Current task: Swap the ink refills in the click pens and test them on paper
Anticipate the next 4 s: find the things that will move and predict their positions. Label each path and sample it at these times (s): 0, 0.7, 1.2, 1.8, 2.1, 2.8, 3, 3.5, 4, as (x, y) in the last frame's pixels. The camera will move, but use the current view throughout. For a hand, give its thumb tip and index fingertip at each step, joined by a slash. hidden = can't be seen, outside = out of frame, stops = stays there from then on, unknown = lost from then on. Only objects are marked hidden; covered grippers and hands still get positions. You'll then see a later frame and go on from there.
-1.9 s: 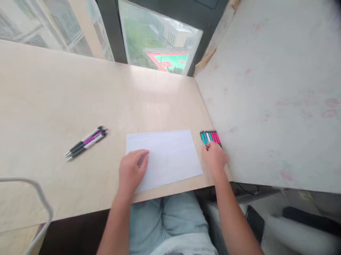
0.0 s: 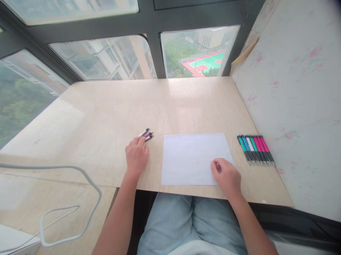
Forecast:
white click pen: (146, 139) (149, 143) (183, 156) (186, 162) (191, 164) (189, 163) (188, 163) (190, 169) (187, 165)
left hand: (146, 145)/(147, 138) (148, 147)/(148, 146) (183, 155)/(182, 155) (187, 162)/(183, 158) (191, 165)/(193, 162) (186, 161)/(191, 162) (185, 162)/(191, 163) (189, 165)/(192, 169) (188, 165)/(192, 165)
right hand: (215, 163)/(214, 165) (215, 163)/(214, 165) (219, 164)/(217, 160) (206, 167)/(203, 176) (216, 161)/(208, 160) (211, 159)/(203, 161) (210, 164)/(201, 166) (204, 179)/(196, 175) (212, 165)/(210, 180)

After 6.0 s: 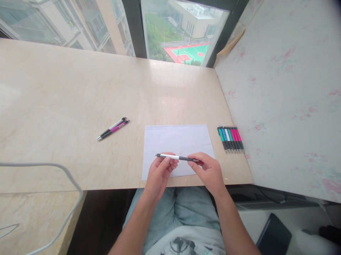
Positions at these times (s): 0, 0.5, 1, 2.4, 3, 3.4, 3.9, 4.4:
right hand: (190, 162)/(188, 159) (192, 162)/(192, 154) (192, 160)/(191, 158) (193, 158)/(191, 166) (194, 157)/(196, 173) (192, 158)/(191, 169) stops

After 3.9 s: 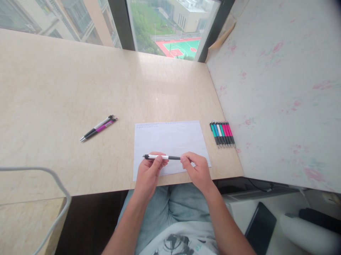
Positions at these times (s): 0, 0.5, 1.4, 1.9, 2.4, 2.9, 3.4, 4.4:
white click pen: (160, 157) (159, 157) (160, 157) (162, 159) (162, 159) (162, 159) (166, 164) (166, 162)
left hand: (161, 156)/(165, 157) (161, 156)/(163, 156) (161, 157)/(164, 156) (164, 159)/(166, 158) (165, 159)/(167, 159) (164, 159)/(167, 158) (168, 164)/(170, 161) (171, 162)/(171, 158)
right hand: (183, 158)/(184, 168) (185, 155)/(182, 167) (187, 154)/(183, 166) (181, 158)/(182, 169) (181, 162)/(181, 167) (184, 155)/(182, 169) (189, 154)/(185, 169) (196, 146)/(186, 146)

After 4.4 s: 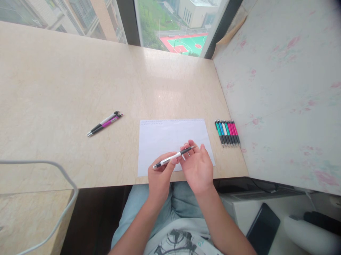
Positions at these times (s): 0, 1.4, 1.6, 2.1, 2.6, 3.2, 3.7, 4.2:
white click pen: (170, 159) (165, 154) stops
left hand: (175, 159)/(175, 155) (167, 153)/(169, 153) stops
right hand: (201, 144)/(191, 144) (180, 158)/(181, 149) (183, 154)/(181, 154) (183, 152)/(179, 152) (189, 152)/(180, 149) (188, 151)/(186, 152) (187, 149)/(187, 158) (189, 150)/(187, 160)

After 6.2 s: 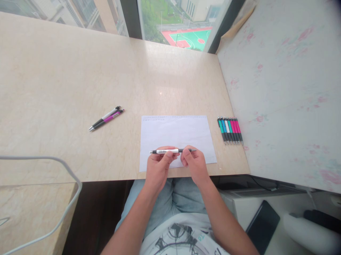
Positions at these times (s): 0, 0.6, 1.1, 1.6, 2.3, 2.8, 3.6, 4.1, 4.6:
white click pen: (169, 151) (171, 151) (167, 149) (167, 149) (166, 149) (166, 149) (165, 148) (161, 148) (158, 147)
black pen grip section: hidden hidden hidden hidden hidden hidden hidden (194, 146) (203, 145)
left hand: (172, 151)/(173, 149) (169, 149)/(175, 154) (168, 149)/(170, 148) (168, 148)/(170, 147) (167, 148)/(169, 147) (167, 148)/(169, 147) (166, 147)/(168, 146) (163, 146)/(165, 145) (155, 145)/(159, 145)
right hand: (184, 149)/(185, 161) (180, 153)/(185, 164) (183, 148)/(182, 152) (182, 153)/(183, 148) (186, 146)/(184, 152) (185, 147)/(183, 150) (186, 151)/(185, 149) (193, 148)/(193, 145) (203, 146)/(203, 144)

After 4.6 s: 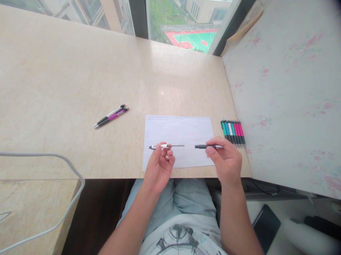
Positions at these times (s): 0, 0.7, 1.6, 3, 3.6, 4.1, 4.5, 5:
white click pen: (162, 147) (158, 146) (162, 145) (161, 146) (161, 146) (162, 145) (160, 145) (151, 143)
black pen grip section: (208, 147) (191, 125) (196, 125) stops
left hand: (160, 144)/(163, 145) (157, 145)/(161, 144) (161, 145)/(166, 144) (162, 145)/(165, 144) (162, 145)/(165, 144) (163, 144)/(166, 144) (163, 145)/(164, 144) (154, 141)/(155, 141)
right hand: (209, 148)/(208, 145) (194, 128)/(194, 128) (199, 129)/(199, 128) (199, 129)/(201, 129) (198, 129)/(202, 126) (185, 148)/(182, 149) (184, 149)/(182, 153) (194, 137)/(192, 143)

